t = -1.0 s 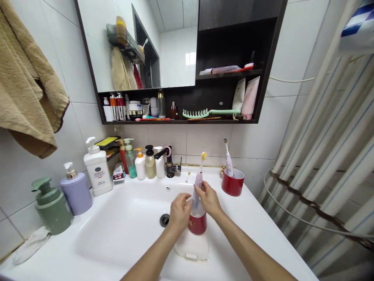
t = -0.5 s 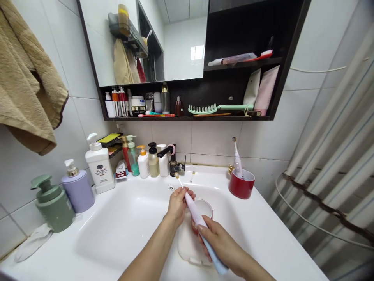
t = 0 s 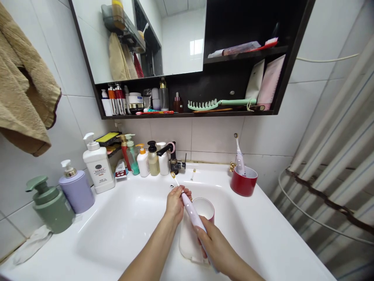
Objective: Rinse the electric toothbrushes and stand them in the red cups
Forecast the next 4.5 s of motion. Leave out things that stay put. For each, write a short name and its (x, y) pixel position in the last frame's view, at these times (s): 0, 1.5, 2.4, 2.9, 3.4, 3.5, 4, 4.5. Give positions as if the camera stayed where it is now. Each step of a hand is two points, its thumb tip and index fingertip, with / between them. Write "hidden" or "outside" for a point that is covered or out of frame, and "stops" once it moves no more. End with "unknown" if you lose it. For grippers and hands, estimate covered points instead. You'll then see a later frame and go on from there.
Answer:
pink and blue electric toothbrush: (197, 225) (207, 213) (195, 228) (198, 227) (201, 229) (202, 229) (202, 229) (204, 196)
red cup with gold ornament: (204, 213) (204, 213) (204, 213) (204, 213) (204, 213) (204, 213) (204, 213) (206, 223)
yellow-bristled toothbrush head: (175, 180) (198, 175) stops
white toothbrush head: (193, 174) (193, 174) (176, 179) (178, 178) (182, 178) (182, 178) (183, 176) (206, 160)
right hand: (196, 226)/(193, 228) (206, 216)/(200, 212) (194, 227)/(190, 226) (196, 224)/(192, 225) (198, 220)/(196, 227) (199, 220)/(197, 230) (198, 217)/(197, 227) (202, 192)/(202, 198)

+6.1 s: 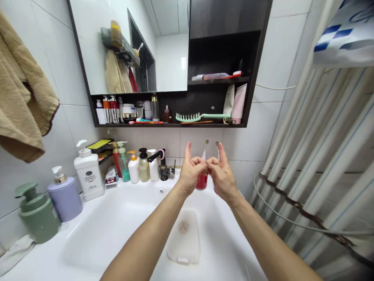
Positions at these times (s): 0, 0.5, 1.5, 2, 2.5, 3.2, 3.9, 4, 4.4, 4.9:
cartoon-print electric toothbrush: (219, 166) (219, 166) (183, 206) (174, 207) (183, 218) (183, 223) (188, 212) (188, 212) (190, 211) (183, 226)
red cup with gold ornament: (223, 183) (223, 183) (192, 223) (190, 217) stops
yellow-bristled toothbrush head: (186, 180) (186, 180) (186, 180) (186, 180) (186, 180) (186, 180) (186, 180) (186, 180) (186, 180) (166, 183)
white toothbrush head: (217, 145) (217, 145) (174, 173) (155, 168) (167, 182) (165, 184) (179, 177) stops
left hand: (207, 164)/(189, 145) (188, 159)/(201, 181) (184, 191)/(183, 189) (168, 183)/(168, 184) (173, 190)/(174, 191) (168, 190)/(170, 191) (180, 182)/(179, 183) (181, 181)/(180, 182) (186, 183)/(186, 183) (169, 189)/(169, 191)
right hand: (210, 164)/(220, 145) (215, 164)/(212, 181) (194, 226)/(193, 229) (194, 218)/(191, 208) (183, 222)/(182, 226) (183, 227)/(181, 232) (188, 221)/(185, 217) (188, 221)/(185, 217) (190, 217)/(186, 214) (183, 230)/(180, 226)

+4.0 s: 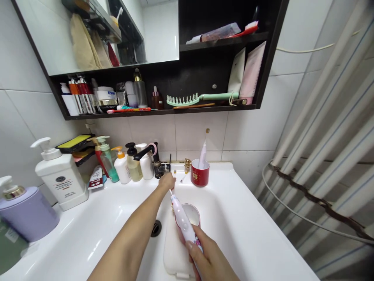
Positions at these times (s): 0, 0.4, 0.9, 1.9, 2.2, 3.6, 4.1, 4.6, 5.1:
cartoon-print electric toothbrush: (186, 226) (188, 225) (180, 245) (183, 247) (183, 247) (185, 233) (185, 202) (223, 187) (229, 163)
red cup with gold ornament: (190, 219) (190, 219) (190, 219) (190, 219) (190, 219) (190, 219) (190, 229) (225, 211) (229, 183)
yellow-bristled toothbrush head: (183, 178) (183, 178) (159, 184) (165, 185) (165, 185) (176, 170) (183, 170) (223, 149) (229, 138)
left hand: (177, 179)/(176, 181) (183, 181)/(183, 182) (161, 194)/(160, 196) (171, 195)/(171, 200) (171, 194)/(171, 199) (172, 199)/(174, 200) (184, 244)/(192, 240) (224, 220)/(230, 224) (223, 178)/(226, 173)
right hand: (186, 240)/(182, 231) (187, 237)/(183, 228) (179, 253)/(176, 242) (178, 246)/(177, 248) (178, 246)/(177, 248) (182, 222)/(180, 229) (183, 207)/(184, 214) (220, 185)/(218, 191) (227, 163)/(226, 168)

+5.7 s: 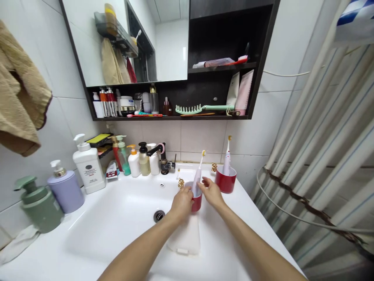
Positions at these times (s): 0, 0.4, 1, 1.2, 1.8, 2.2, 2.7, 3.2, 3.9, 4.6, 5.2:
pink and blue electric toothbrush: (197, 181) (190, 196) (190, 224) (188, 224) (186, 225) (186, 226) (186, 226) (187, 213) (185, 213) (186, 212) (183, 222)
red cup with gold ornament: (195, 198) (190, 216) (190, 209) stops
white toothbrush head: (203, 158) (193, 167) (169, 181) (167, 180) (166, 182) (166, 183) (162, 181) (174, 176) (186, 171) (182, 174) (182, 174)
white toothbrush head: (178, 173) (178, 173) (178, 173) (178, 173) (178, 173) (178, 173) (178, 173) (178, 173) (179, 171) (180, 169) (166, 176)
left hand: (192, 201)/(196, 198) (185, 220)/(190, 218) (177, 187)/(178, 190) (174, 187)/(174, 189) (172, 187)/(173, 189) (172, 187)/(172, 189) (166, 186)/(168, 188) (186, 174)/(186, 177) (184, 175)/(183, 174) (179, 173)/(179, 172) (170, 181)/(170, 184)
right hand: (200, 182)/(201, 179) (187, 192)/(188, 198) (183, 214)/(181, 218) (181, 213)/(180, 221) (180, 215)/(179, 222) (180, 215)/(181, 223) (181, 219)/(181, 225) (186, 211)/(183, 215) (184, 215)/(180, 216) (184, 212)/(181, 214) (181, 217)/(179, 220)

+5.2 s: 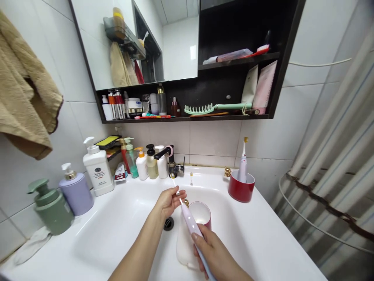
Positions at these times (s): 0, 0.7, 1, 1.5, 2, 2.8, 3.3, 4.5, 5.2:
pink and blue electric toothbrush: (195, 236) (197, 234) (199, 235) (200, 239) (201, 207) (209, 173) (212, 162) stops
cartoon-print electric toothbrush: (243, 169) (243, 169) (243, 169) (243, 169) (243, 169) (243, 169) (243, 169) (243, 169) (223, 188)
red cup with gold ornament: (201, 217) (201, 217) (201, 217) (201, 217) (201, 217) (209, 193) (212, 180) (211, 177) (211, 177)
red cup with gold ornament: (241, 187) (241, 187) (241, 187) (241, 187) (241, 187) (241, 187) (241, 187) (241, 187) (218, 204)
yellow-bristled toothbrush head: (245, 144) (245, 144) (245, 144) (245, 144) (245, 144) (245, 144) (245, 144) (245, 144) (221, 160)
white toothbrush head: (174, 181) (178, 182) (182, 183) (183, 182) (205, 158) (208, 147) (211, 141) (207, 140) (207, 140)
left hand: (179, 187)/(179, 190) (186, 191)/(186, 193) (190, 192)/(190, 196) (191, 191)/(190, 195) (186, 194)/(187, 194) (209, 196)/(211, 192) (212, 178)/(215, 174) (205, 171)/(217, 199) (231, 192)/(220, 180)
right hand: (192, 230)/(190, 233) (193, 228)/(192, 232) (194, 226)/(192, 230) (194, 222)/(194, 232) (200, 199)/(197, 201) (209, 174)/(207, 176) (217, 165)/(219, 159) unknown

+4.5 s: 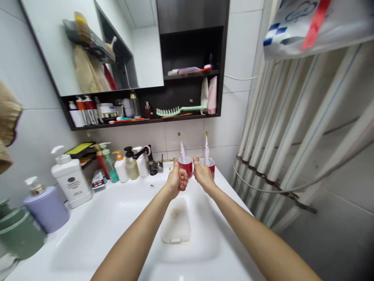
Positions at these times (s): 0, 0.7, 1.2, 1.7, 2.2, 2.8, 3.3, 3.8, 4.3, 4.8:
cartoon-print electric toothbrush: (207, 156) (193, 172) (179, 185) (160, 188) (172, 204) (175, 208) (178, 213) (178, 215) (180, 212) (177, 204)
red cup with gold ornament: (209, 169) (190, 186) (176, 196) (177, 200) (181, 201) stops
yellow-bristled toothbrush head: (206, 137) (190, 151) (173, 159) (149, 160) (168, 174) (160, 176) (159, 173) (162, 173) (162, 173) (167, 169)
left hand: (175, 159)/(184, 178) (196, 172)/(189, 166) (183, 176)/(183, 176) (160, 176)/(161, 173) (164, 179)/(173, 179) (165, 181)/(167, 181) (165, 179)/(167, 180) (167, 182)/(168, 180) (164, 179)/(164, 178) (168, 173)/(167, 174)

